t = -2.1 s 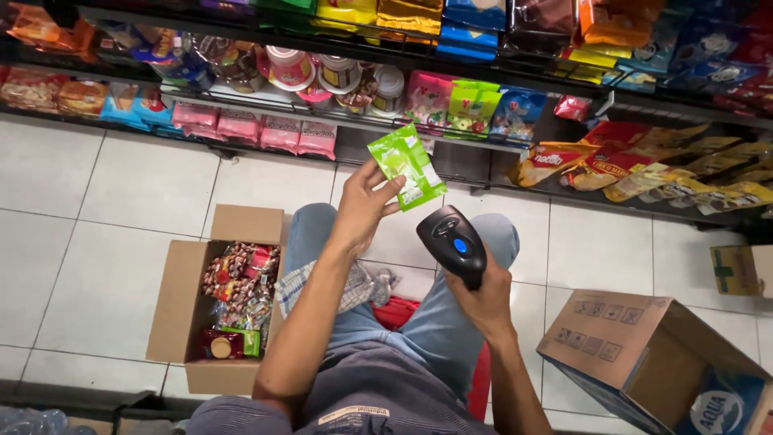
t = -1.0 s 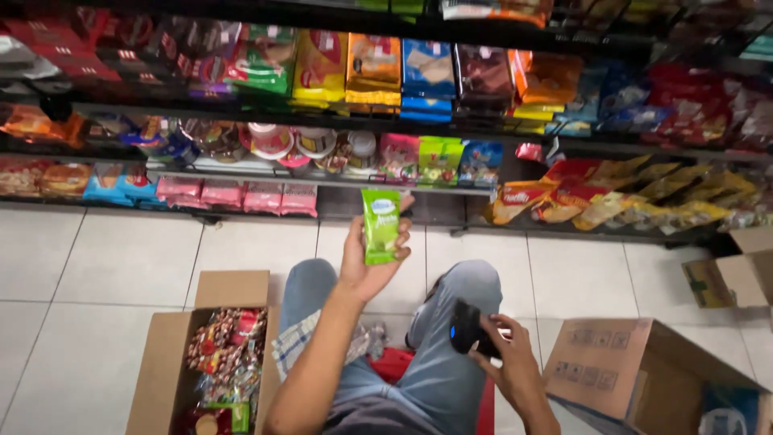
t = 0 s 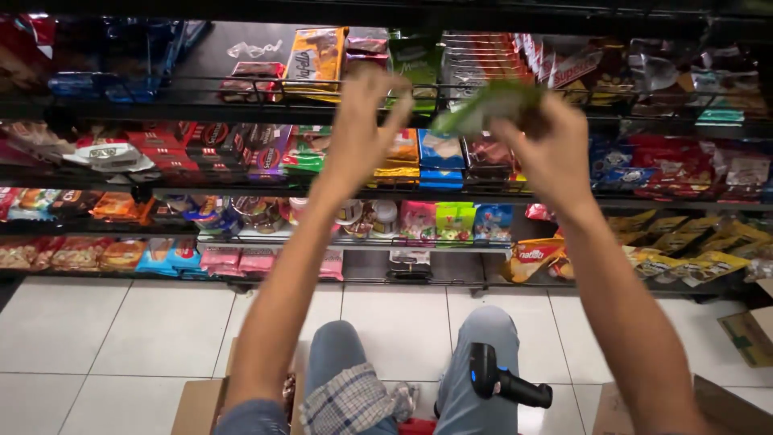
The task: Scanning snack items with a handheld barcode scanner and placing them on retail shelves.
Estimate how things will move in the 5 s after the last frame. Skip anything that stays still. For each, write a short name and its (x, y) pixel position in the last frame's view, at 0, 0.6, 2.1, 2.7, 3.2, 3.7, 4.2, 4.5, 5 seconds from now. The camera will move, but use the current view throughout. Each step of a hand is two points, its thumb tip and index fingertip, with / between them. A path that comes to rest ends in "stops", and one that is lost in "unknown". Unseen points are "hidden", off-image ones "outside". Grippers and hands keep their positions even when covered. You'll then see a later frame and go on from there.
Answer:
green matcha snack packet: (486, 108) (440, 53) (435, 52) hidden hidden hidden hidden hidden hidden
green matcha snack packet: outside outside outside outside outside outside outside outside (273, 385)
checkered cloth: (348, 401) (348, 401) (348, 401) (348, 401) (348, 401) (348, 401) (348, 401) (358, 410) (415, 384)
left hand: (410, 104)/(404, 88) (405, 71)/(394, 69) (401, 50)/(390, 51) (281, 331)/(287, 327) outside outside outside outside (304, 390)/(301, 384)
right hand: (489, 128)/(495, 102) (449, 68)/(456, 47) (464, 77)/(497, 53) (397, 392)/(396, 361) outside/(347, 421) outside/(347, 416) outside/(353, 414) (388, 424)/(369, 400) (427, 361)/(419, 359)

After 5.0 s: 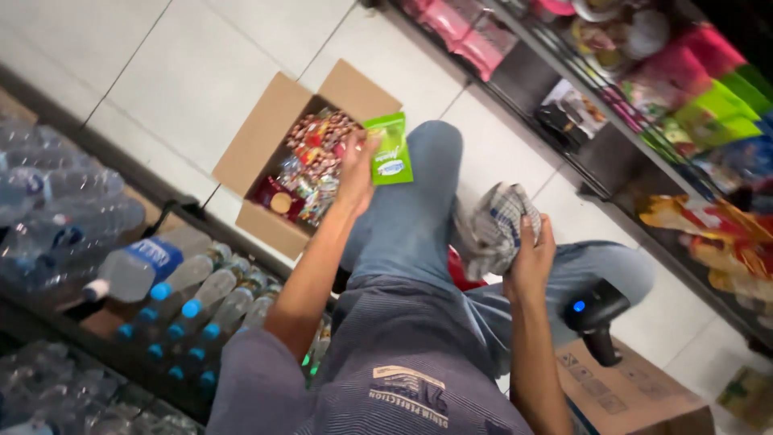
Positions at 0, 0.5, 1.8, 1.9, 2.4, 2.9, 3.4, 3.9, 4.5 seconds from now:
green matcha snack packet: (389, 149) (616, 175) outside outside outside outside outside outside outside
checkered cloth: (495, 230) (552, 206) (615, 189) (588, 185) (583, 194) (582, 199) (581, 201) (606, 235) (611, 213)
left hand: (373, 142)/(373, 133) (510, 167)/(524, 153) (552, 157)/(616, 159) (548, 159)/(600, 156) (529, 164)/(564, 174) (554, 157)/(595, 160) (551, 149)/(585, 153) (543, 158)/(560, 153) (555, 173)/(579, 167)
right hand: (525, 219)/(516, 209) (558, 221)/(589, 191) (576, 214)/(616, 176) (553, 217)/(590, 178) (553, 218)/(583, 183) (538, 224)/(572, 192) (537, 225)/(568, 192) (584, 240)/(615, 219) (596, 224)/(582, 207)

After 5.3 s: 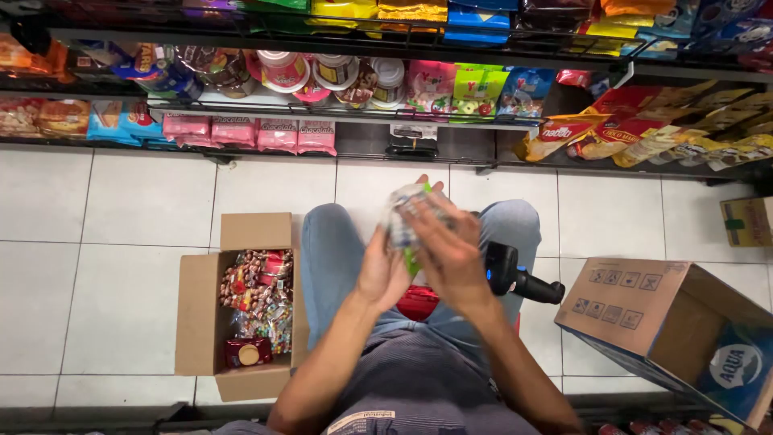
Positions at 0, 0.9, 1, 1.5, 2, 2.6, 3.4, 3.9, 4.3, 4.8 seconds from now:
green matcha snack packet: (413, 232) (398, 206) (393, 211) (311, 202) (326, 217) (454, 230) (427, 222) (389, 224) (384, 226) (378, 222)
black handheld barcode scanner: (512, 274) (512, 274) (512, 274) (512, 274) (512, 274) (512, 274) (495, 265) (470, 285) (452, 289) (436, 289)
checkered cloth: (411, 214) (389, 236) (389, 221) (357, 257) (334, 277) stops
left hand: (387, 211)/(419, 189) (363, 204)/(404, 178) (363, 209)/(404, 187) (290, 193)/(309, 159) (321, 211)/(321, 186) (408, 229)/(394, 188) (400, 206)/(430, 200) (392, 208)/(408, 209) (385, 205)/(413, 203) (373, 200)/(410, 193)
right hand: (413, 244)/(407, 212) (393, 267)/(381, 235) (392, 252)/(389, 213) (361, 266)/(356, 235) (371, 270)/(358, 259) (486, 223)/(487, 227) (492, 295)/(508, 268) (459, 312)/(463, 296) (441, 315)/(442, 301) (423, 310)/(426, 316)

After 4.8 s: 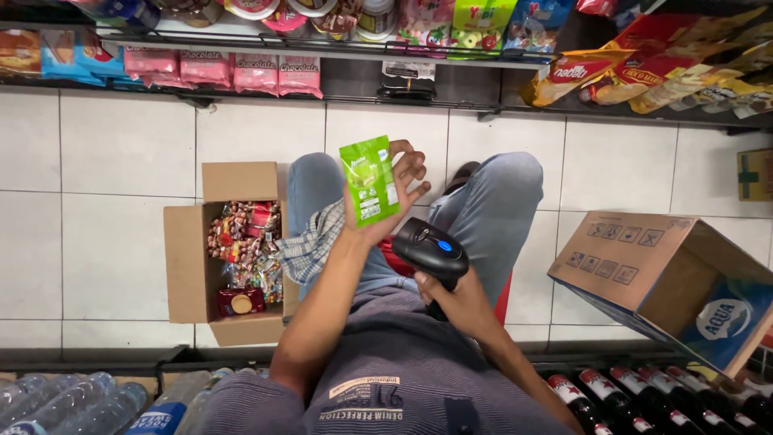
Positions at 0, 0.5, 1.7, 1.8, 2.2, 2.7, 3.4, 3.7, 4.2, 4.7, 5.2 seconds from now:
green matcha snack packet: (370, 181) (377, 159) (627, 92) outside hidden hidden hidden hidden hidden hidden hidden
black handheld barcode scanner: (432, 254) (501, 231) (509, 271) stops
left hand: (364, 156)/(406, 149) (359, 142)/(375, 141) (526, 69)/outside outside unknown
right hand: (418, 275)/(421, 282) (499, 258)/(515, 222) (603, 126)/(628, 71) (672, 36)/outside unknown

